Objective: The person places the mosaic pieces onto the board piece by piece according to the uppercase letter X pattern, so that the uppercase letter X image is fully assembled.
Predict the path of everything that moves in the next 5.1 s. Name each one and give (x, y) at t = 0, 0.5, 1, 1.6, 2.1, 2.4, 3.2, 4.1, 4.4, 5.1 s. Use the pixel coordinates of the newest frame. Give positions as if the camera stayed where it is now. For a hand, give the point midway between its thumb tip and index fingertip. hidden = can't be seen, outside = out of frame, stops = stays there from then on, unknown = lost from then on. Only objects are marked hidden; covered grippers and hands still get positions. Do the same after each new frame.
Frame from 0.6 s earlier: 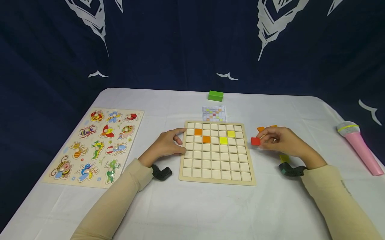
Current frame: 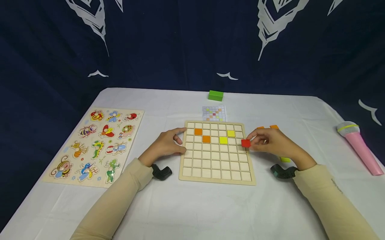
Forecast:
red square mosaic tile: (245, 143) (235, 141) (227, 142) (219, 145) (215, 146) stops
right hand: (253, 146) (242, 144) (234, 143) (226, 147) (223, 148) (222, 149) (231, 143) (262, 137) (270, 140) (288, 152)

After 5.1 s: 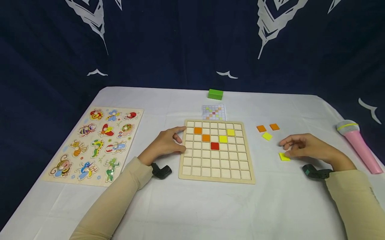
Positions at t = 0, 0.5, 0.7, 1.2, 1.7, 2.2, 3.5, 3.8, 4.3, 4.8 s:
yellow square mosaic tile: (284, 157) (284, 156) (284, 156) (279, 149) (266, 147) (252, 143) (220, 145) (215, 147) (208, 151) (206, 153)
right hand: (288, 150) (291, 157) (291, 157) (284, 151) (273, 149) (259, 146) (227, 147) (222, 149) (216, 153) (213, 154)

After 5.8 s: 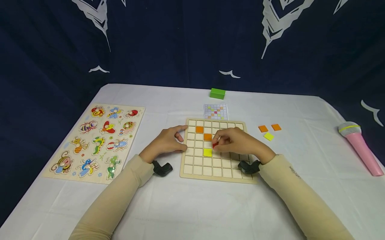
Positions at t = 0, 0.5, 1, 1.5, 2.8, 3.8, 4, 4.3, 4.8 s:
orange square mosaic tile: (276, 127) (276, 127) hidden hidden (276, 127) (274, 127) (271, 128) (265, 128) (257, 129)
right hand: (219, 148) (235, 138) (255, 129) (274, 124) (282, 128) (279, 129) (276, 129) (271, 129) (262, 131)

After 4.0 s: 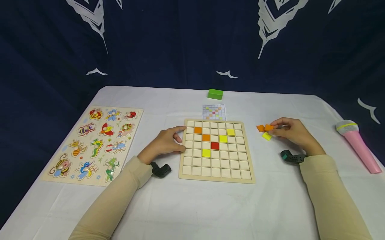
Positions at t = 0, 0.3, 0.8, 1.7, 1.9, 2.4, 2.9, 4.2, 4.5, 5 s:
orange square mosaic tile: (269, 127) (263, 127) (255, 129) (237, 140) (232, 144) (227, 153) stops
right hand: (274, 129) (269, 128) (260, 130) (242, 141) (238, 146) (234, 155) (231, 157) (248, 137) (261, 130) (274, 128)

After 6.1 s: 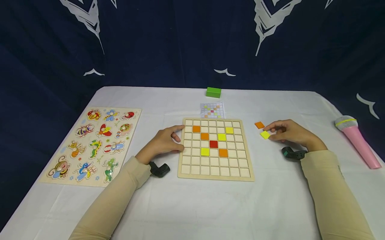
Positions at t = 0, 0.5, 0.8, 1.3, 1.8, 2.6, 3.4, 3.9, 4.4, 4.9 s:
yellow square mosaic tile: (265, 135) (262, 132) (258, 130) (247, 129) (235, 133) (218, 147) (200, 157) (196, 159) stops
right hand: (272, 134) (269, 134) (264, 132) (254, 131) (242, 137) (225, 150) (207, 159) (202, 161) (202, 161) (215, 155)

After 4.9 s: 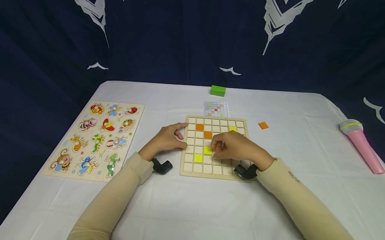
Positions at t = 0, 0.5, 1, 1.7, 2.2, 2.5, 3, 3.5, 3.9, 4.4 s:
orange square mosaic tile: (263, 125) (263, 125) (263, 125) (263, 125) (263, 125) (264, 125) (264, 128) (257, 133) (252, 140) (247, 148)
right hand: (218, 155) (232, 144) (253, 125) (274, 120) (271, 125) (270, 126) (270, 129) (264, 135) (258, 143) (252, 152)

